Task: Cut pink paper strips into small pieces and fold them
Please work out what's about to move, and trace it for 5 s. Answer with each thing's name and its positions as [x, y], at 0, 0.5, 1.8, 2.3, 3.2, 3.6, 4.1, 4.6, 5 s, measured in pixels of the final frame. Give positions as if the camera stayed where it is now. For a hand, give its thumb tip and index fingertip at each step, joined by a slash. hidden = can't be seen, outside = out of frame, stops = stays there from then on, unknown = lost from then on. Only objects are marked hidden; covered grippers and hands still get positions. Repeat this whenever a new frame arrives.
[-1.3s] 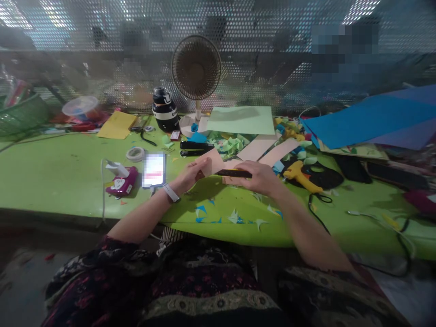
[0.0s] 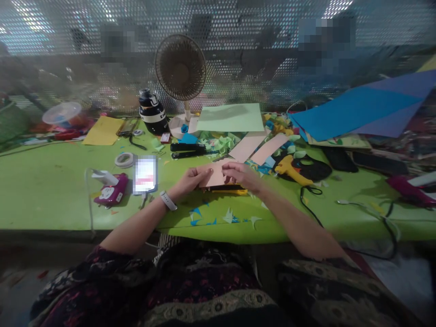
yellow and black utility knife: [226, 189] [226, 189] [221, 206] [196, 158] [188, 163] stops
small pink paper piece: [215, 174] [226, 168] hidden hidden hidden hidden hidden hidden hidden
stack of pink paper squares: [230, 179] [230, 179] [223, 170] [222, 172] [222, 170] [227, 161] [221, 167] [221, 165] [218, 164]
left hand: [213, 170]/[211, 180] [215, 179]/[214, 180] [209, 201]/[220, 200] [191, 166]/[194, 163] [223, 177]/[219, 161] [219, 168]/[217, 152] [214, 176]/[213, 152] [217, 175]/[216, 150] [220, 171]/[209, 148]
right hand: [219, 173]/[220, 174] [230, 163]/[235, 167] [222, 174]/[223, 160] [221, 180]/[221, 165] [224, 183]/[218, 167] [228, 168]/[229, 147] [227, 172]/[225, 153] [226, 172]/[218, 155] [221, 171]/[215, 154]

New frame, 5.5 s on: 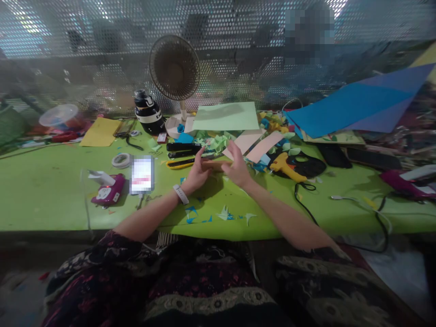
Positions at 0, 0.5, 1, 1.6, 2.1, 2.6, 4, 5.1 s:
stack of pink paper squares: [215, 164] [214, 163] [212, 160] [218, 169] [216, 169] [224, 165] [217, 162] [217, 162]
wide pink paper strip: [245, 142] [245, 142] [245, 142] [245, 142] [241, 145] [251, 128] [194, 156] [194, 160]
left hand: [214, 169]/[205, 146] [213, 169]/[206, 146] [212, 169]/[208, 150] [213, 170]/[216, 165] [214, 168]/[215, 165] [220, 168]/[220, 162] [196, 159]/[204, 162] [204, 170]/[206, 166]
right hand: [221, 166]/[223, 140] [217, 171]/[221, 145] [215, 165]/[212, 154] [234, 156]/[227, 155] [249, 159]/[242, 157] [254, 142]/[252, 128] [212, 172]/[208, 168] [221, 162]/[226, 157]

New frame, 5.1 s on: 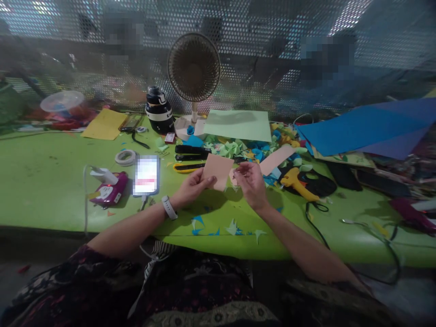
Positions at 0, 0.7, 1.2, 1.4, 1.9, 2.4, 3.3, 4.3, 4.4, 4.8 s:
wide pink paper strip: [218, 172] [222, 178] [222, 183] [227, 184] [220, 168] [217, 172] [224, 166] [191, 148] [184, 145] [179, 144]
left hand: [215, 178]/[216, 173] [217, 183]/[218, 182] [219, 188]/[215, 189] [224, 194]/[216, 199] [220, 181]/[215, 188] [220, 192]/[219, 193] [211, 181]/[209, 183] [201, 157]/[201, 157] [194, 150]/[193, 150] [189, 147]/[188, 147]
right hand: [233, 171]/[238, 166] [231, 173]/[234, 159] [233, 173]/[230, 175] [236, 171]/[234, 174] [217, 188]/[220, 186] [216, 191]/[220, 192] [224, 184]/[228, 186] [226, 179]/[231, 179] [223, 180]/[227, 178] [191, 165]/[193, 164]

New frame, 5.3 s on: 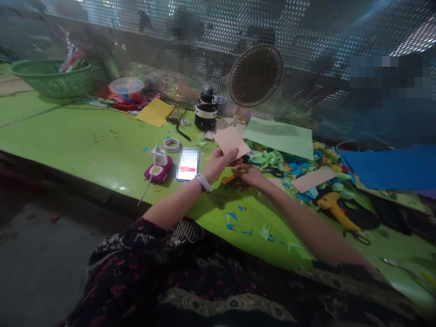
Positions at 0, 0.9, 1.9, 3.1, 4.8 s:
yellow and black utility knife: [232, 176] [302, 165] [293, 181] [285, 185] [266, 190]
wide pink paper strip: [232, 144] [234, 151] [239, 155] [238, 157] [245, 165]
left hand: [241, 149]/[236, 150] [243, 159]/[238, 159] [243, 164]/[237, 163] [241, 163]/[238, 165] [249, 170]/[243, 175]
right hand: [230, 170]/[232, 173] [296, 171]/[300, 160] [288, 187]/[282, 186] [281, 180]/[278, 192] [264, 189]/[264, 199]

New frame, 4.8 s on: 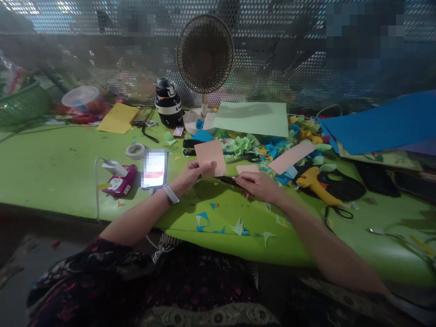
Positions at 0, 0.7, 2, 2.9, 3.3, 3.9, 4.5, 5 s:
yellow and black utility knife: [233, 182] [232, 183] [218, 196] [230, 203] stops
wide pink paper strip: [211, 158] [212, 159] [211, 160] [224, 174] [227, 166] [224, 175] [189, 167] [187, 171]
left hand: [214, 163]/[212, 168] [215, 165]/[215, 169] [217, 167]/[214, 166] [219, 166]/[217, 176] [212, 159]/[211, 169] [220, 167]/[219, 174] [190, 161]/[188, 160] [187, 150]/[186, 146]
right hand: [234, 179]/[239, 189] [233, 181]/[241, 191] [221, 196]/[225, 199] [230, 177]/[237, 182] [239, 169]/[242, 174] [228, 176]/[236, 180] [257, 157]/[262, 160] [290, 167]/[281, 159]

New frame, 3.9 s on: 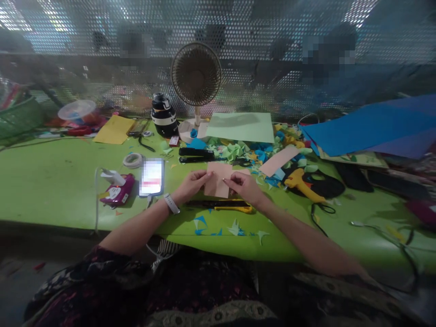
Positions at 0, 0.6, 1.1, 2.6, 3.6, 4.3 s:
stack of pink paper squares: [243, 174] [243, 174] [243, 174] [243, 174] [219, 167] [224, 175]
wide pink paper strip: [219, 179] [184, 174] [183, 177] stops
left hand: [214, 172]/[214, 179] [186, 168]/[183, 167] [183, 157]/[181, 154] [204, 162]/[206, 161] [220, 173]/[224, 171] [229, 191]/[228, 182]
right hand: [222, 180]/[229, 184] [247, 162]/[252, 164] [277, 169]/[270, 163] [264, 163]/[273, 169] [222, 172]/[225, 173] [225, 172]/[229, 173]

